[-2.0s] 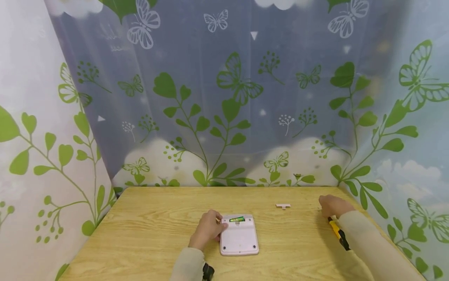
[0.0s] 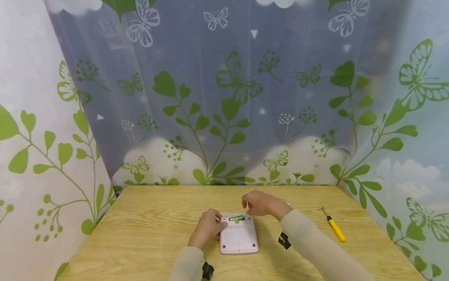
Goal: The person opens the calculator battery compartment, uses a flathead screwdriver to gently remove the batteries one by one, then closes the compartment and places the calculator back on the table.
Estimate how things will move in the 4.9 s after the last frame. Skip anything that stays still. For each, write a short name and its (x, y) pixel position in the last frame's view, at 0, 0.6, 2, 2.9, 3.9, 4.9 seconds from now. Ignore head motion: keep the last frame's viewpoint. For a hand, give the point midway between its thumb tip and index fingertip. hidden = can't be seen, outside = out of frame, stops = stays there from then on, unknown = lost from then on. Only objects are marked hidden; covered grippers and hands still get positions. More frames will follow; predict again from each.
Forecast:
right hand: (245, 208) (238, 211) (235, 216) (234, 216) (236, 214) (243, 217)

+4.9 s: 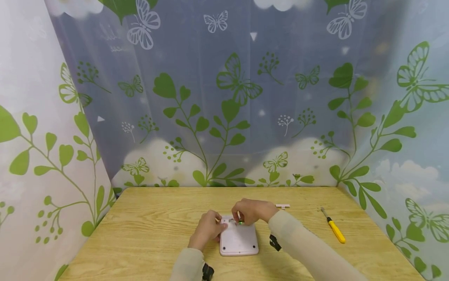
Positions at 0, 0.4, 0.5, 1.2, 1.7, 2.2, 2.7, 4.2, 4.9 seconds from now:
green battery: (241, 222) (242, 223) (243, 223) (250, 221) (262, 222) (268, 220) (273, 220) (287, 220) (296, 220)
right hand: (242, 218) (244, 218) (245, 218) (251, 217) (258, 216) (264, 215) (269, 215) (283, 214) (290, 215)

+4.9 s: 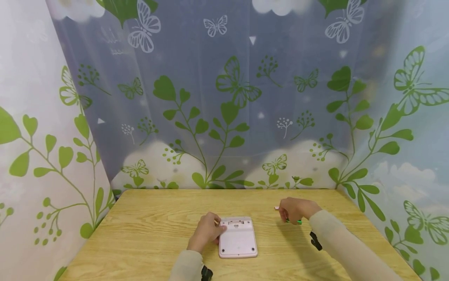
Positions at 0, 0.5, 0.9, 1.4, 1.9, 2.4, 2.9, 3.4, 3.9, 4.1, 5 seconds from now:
green battery: (295, 222) (300, 222) (306, 221) (312, 220) (314, 222) (314, 223) (312, 224) hidden hidden hidden hidden
right hand: (289, 217) (295, 216) (300, 216) (306, 215) (310, 217) (310, 217) (309, 218) stops

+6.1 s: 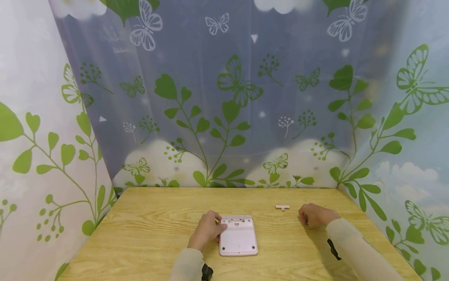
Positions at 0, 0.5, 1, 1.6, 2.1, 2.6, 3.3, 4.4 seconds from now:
small pink battery cover: (283, 207) (283, 207) (283, 207) (279, 206) (280, 207) (280, 207) (279, 206) (268, 207)
right hand: (306, 219) (300, 215) (282, 206) (274, 205) (274, 206) (275, 207) (277, 208) (266, 208)

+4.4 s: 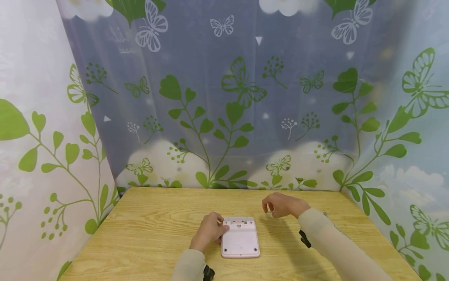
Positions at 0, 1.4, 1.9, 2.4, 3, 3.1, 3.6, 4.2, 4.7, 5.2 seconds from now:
small pink battery cover: (270, 209) (256, 210) (251, 211) (246, 214) (243, 217) (243, 218) (241, 218) (236, 220) (232, 220) (231, 221)
right hand: (268, 210) (254, 212) (250, 213) (246, 215) (244, 217) (243, 217) (242, 216) (236, 217) (234, 219) (233, 219)

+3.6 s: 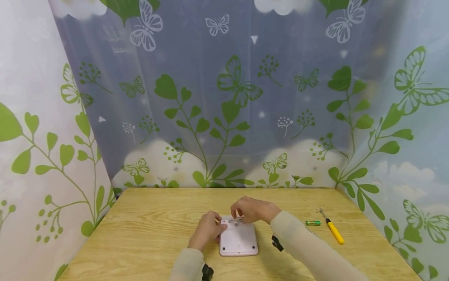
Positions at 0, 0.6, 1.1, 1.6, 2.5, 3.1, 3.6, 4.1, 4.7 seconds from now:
small pink battery cover: (239, 216) (234, 218) (230, 219) stops
right hand: (239, 215) (234, 215) (232, 218) stops

